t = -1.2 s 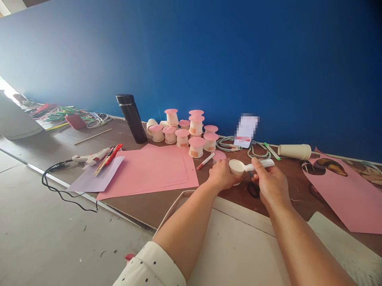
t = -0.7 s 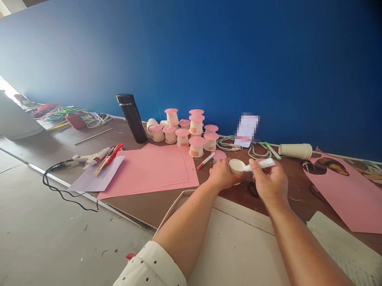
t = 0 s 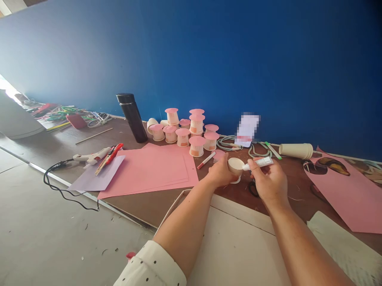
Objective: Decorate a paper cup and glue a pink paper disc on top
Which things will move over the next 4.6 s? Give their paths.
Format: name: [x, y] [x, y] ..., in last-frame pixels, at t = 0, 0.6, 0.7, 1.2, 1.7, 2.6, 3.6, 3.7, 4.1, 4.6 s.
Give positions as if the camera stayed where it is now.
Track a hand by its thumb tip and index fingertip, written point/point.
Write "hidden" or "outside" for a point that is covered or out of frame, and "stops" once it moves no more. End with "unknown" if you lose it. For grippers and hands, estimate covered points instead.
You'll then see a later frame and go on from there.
left hand: [242, 178]/[231, 155] [243, 183]/[228, 155] [244, 183]/[226, 154] [239, 179]/[229, 158] [241, 180]/[230, 158] [242, 179]/[228, 163] [241, 179]/[229, 164] stops
right hand: [249, 159]/[253, 161] [251, 158]/[257, 154] [251, 158]/[257, 154] [252, 162]/[256, 156] [250, 161]/[254, 155] [251, 160]/[255, 154] [247, 160]/[251, 157] [251, 158]/[255, 156] [248, 160]/[251, 156] [247, 161]/[247, 154]

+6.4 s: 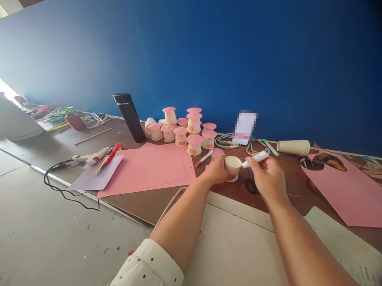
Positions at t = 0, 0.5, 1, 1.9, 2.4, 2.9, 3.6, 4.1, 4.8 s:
white glue stick: [256, 158] [258, 156] [261, 157] [259, 158] [257, 157] [255, 159] [247, 156] [248, 155] [254, 154]
right hand: [246, 157]/[249, 155] [248, 154]/[252, 153] [251, 154]/[254, 152] [251, 155]/[255, 153] [248, 155]/[253, 153] [245, 157]/[249, 155] [240, 158]/[241, 149] [240, 157]/[241, 147] [246, 154]/[250, 147]

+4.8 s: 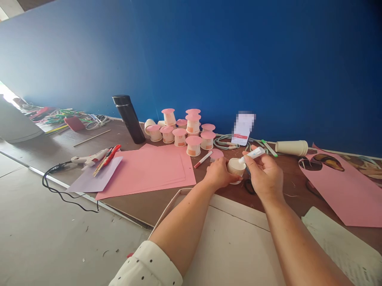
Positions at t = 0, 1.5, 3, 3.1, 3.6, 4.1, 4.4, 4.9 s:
white glue stick: [252, 155] [244, 153] [252, 159] [246, 161] [258, 158] [258, 156] [259, 156] [250, 160]
right hand: [245, 155]/[248, 147] [238, 157]/[239, 152] [243, 160]/[246, 158] [240, 162]/[243, 159] [248, 156]/[252, 154] [249, 153]/[252, 152] [251, 154]/[254, 151] [242, 161]/[245, 157]

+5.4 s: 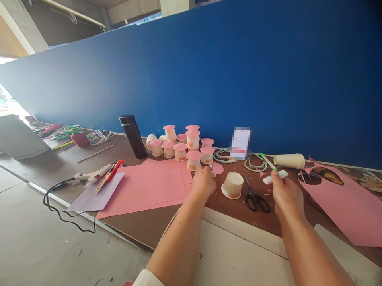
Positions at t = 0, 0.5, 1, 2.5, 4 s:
white glue stick: [275, 177] [265, 183] [265, 178] [268, 173] [271, 182]
clear glue stick cap: hidden hidden hidden [242, 171] [260, 186]
left hand: [212, 180]/[212, 171] [213, 174]/[215, 168] [212, 173]/[214, 170] [251, 174]/[238, 169] [208, 162]/[208, 160]
right hand: [269, 171]/[265, 179] [258, 178]/[263, 183] [260, 173]/[265, 176] [260, 170]/[263, 170] [264, 174]/[267, 182]

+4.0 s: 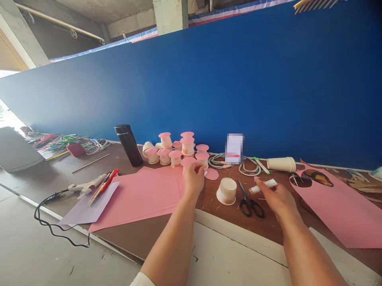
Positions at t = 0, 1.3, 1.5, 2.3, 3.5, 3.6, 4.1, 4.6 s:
white glue stick: [264, 186] [251, 180] [251, 181] [258, 181] [253, 179] stops
clear glue stick cap: [254, 190] [244, 184] [245, 184] hidden hidden hidden hidden hidden
left hand: [202, 168]/[202, 166] [215, 182]/[217, 176] [213, 182]/[215, 177] [210, 184]/[209, 177] [204, 182]/[206, 182] [204, 183]/[206, 182] [206, 186]/[208, 184] [204, 183]/[206, 182]
right hand: [257, 178]/[260, 186] [252, 183]/[254, 181] [251, 183]/[252, 181] [249, 184]/[248, 183] [244, 185]/[243, 185] stops

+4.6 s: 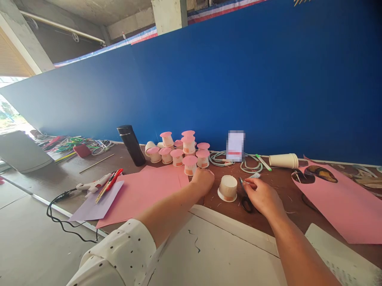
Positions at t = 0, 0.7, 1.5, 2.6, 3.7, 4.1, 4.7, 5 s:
pink paper disc: hidden hidden [233, 174] [233, 176] [230, 179] stops
left hand: [205, 181]/[207, 180] [207, 174]/[208, 173] [219, 173]/[222, 172] [225, 173]/[220, 181] [222, 176]/[217, 182] [222, 177]/[218, 183] [226, 178]/[219, 184] [226, 179]/[220, 185]
right hand: [245, 183]/[244, 182] [245, 182]/[244, 181] [249, 168]/[245, 173] [241, 173]/[244, 169] [235, 176]/[239, 177] [234, 177]/[238, 178] stops

